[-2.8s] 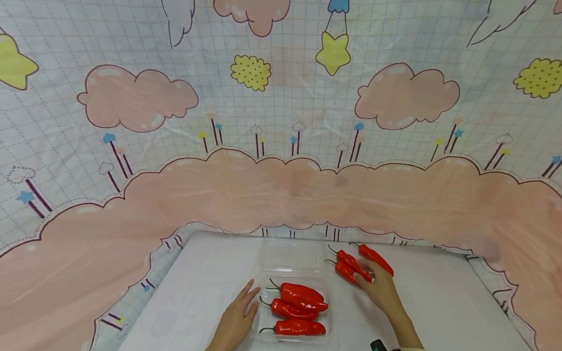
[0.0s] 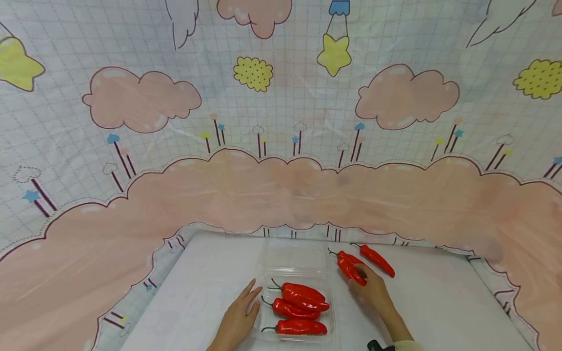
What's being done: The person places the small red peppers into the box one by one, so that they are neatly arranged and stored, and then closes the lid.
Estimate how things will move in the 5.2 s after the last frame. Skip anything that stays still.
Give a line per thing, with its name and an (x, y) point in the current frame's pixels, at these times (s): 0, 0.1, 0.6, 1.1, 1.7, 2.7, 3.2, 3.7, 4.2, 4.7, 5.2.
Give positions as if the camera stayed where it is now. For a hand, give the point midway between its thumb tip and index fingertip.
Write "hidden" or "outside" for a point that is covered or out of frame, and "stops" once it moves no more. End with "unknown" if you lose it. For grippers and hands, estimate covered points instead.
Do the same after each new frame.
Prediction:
small red pepper: (350, 271) (352, 271) (355, 269) (354, 267) (347, 270) (326, 283) (317, 292) (311, 302) (304, 310) stops
right hand: (346, 273) (347, 273) (352, 271) (350, 268) (341, 270) (320, 283) (311, 293) (303, 304) (299, 313) stops

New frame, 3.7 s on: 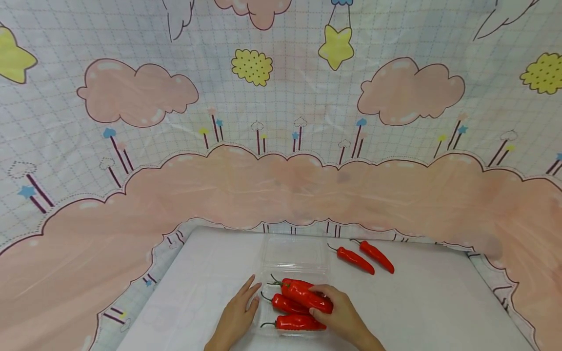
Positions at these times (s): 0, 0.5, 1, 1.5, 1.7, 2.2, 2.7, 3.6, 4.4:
small red pepper: (309, 298) (302, 306) (300, 309) (301, 309) (304, 309) stops
right hand: (302, 301) (297, 309) (296, 315) (299, 313) (303, 307) (314, 290) (329, 273) (353, 259) (364, 247)

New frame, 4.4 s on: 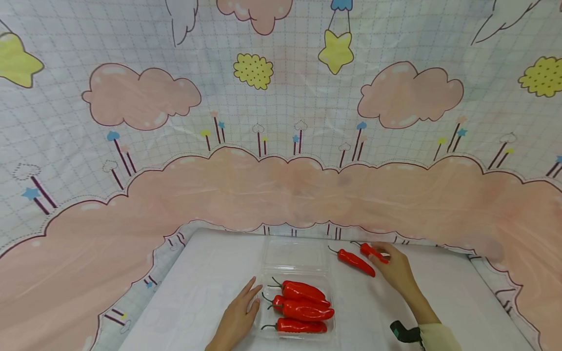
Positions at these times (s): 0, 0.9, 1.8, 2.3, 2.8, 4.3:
right hand: (364, 250) (371, 252) (372, 257) stops

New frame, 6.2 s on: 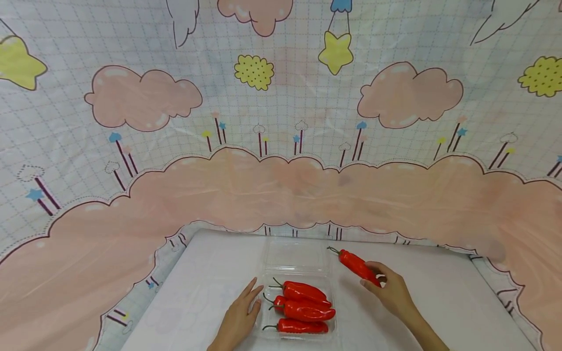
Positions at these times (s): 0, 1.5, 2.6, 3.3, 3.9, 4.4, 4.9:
small red pepper: (359, 267) (331, 279) (315, 283) (308, 282) stops
right hand: (356, 272) (328, 283) (311, 286) (306, 284) (304, 285) (307, 283) (309, 279)

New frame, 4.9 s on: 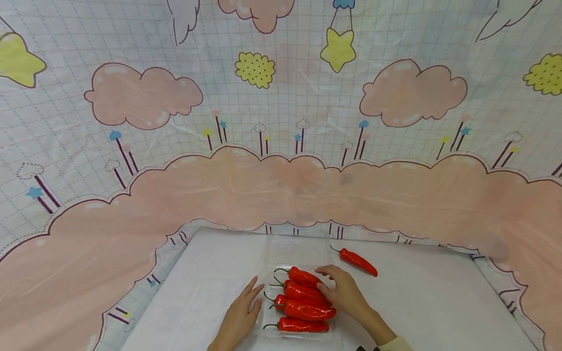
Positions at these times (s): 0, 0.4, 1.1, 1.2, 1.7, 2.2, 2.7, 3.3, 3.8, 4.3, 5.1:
right hand: (310, 278) (318, 273) (334, 265) (335, 264) (344, 262) (351, 259) (358, 256) (358, 257) (354, 259) stops

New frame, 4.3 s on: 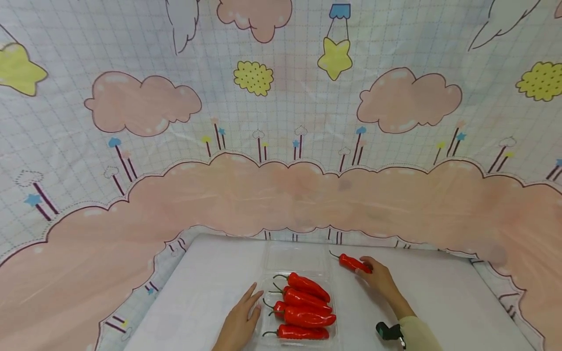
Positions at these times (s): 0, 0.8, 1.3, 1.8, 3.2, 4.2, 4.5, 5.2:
small red pepper: (356, 264) (354, 264) (356, 265) (358, 265) (358, 262) (354, 269) (350, 272) (342, 282)
right hand: (352, 265) (351, 267) (353, 268) (355, 267) (354, 262) (348, 269) (344, 272) (335, 282)

